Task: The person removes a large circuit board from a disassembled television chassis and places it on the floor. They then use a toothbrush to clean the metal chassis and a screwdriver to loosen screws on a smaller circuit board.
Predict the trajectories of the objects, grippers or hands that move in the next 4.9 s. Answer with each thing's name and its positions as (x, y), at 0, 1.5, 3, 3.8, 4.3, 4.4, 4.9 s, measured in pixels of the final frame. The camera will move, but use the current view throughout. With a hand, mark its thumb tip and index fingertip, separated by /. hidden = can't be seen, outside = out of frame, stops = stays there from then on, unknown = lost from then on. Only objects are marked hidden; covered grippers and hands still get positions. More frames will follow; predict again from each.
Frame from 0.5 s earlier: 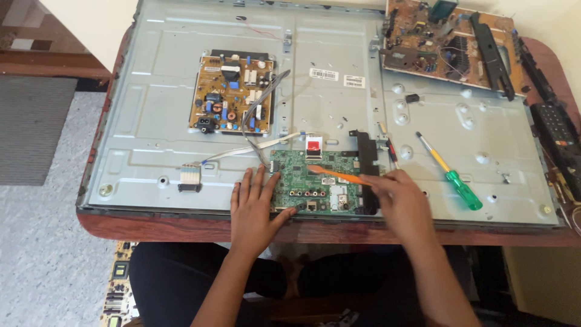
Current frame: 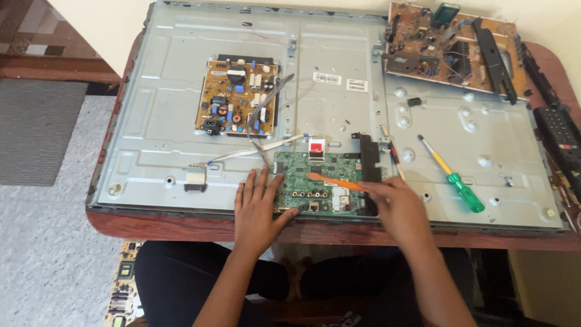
orange toothbrush: (343, 183) (349, 177) (359, 175) (373, 160) (372, 168) (369, 156) (377, 191)
left hand: (297, 210)/(278, 174) (295, 209)/(281, 174) (312, 196)/(292, 158) stops
right hand: (370, 195)/(358, 184) (361, 209)/(353, 187) (367, 208)/(365, 183) (380, 183)/(379, 165) (378, 192)/(376, 172) (374, 177)/(372, 159) (380, 211)/(380, 192)

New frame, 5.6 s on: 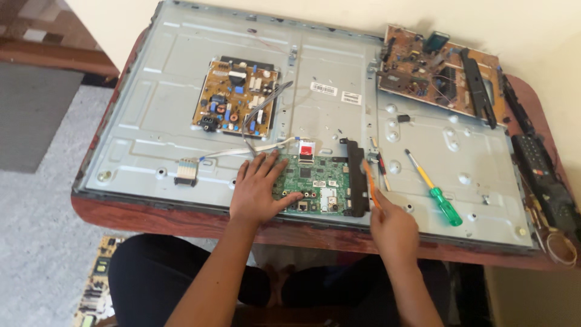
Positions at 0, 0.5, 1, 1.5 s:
orange toothbrush: (373, 188) (367, 214) (365, 212) (361, 191)
right hand: (373, 209)/(375, 189) (372, 233)/(373, 214) (370, 235)/(372, 214) (366, 215)/(366, 198)

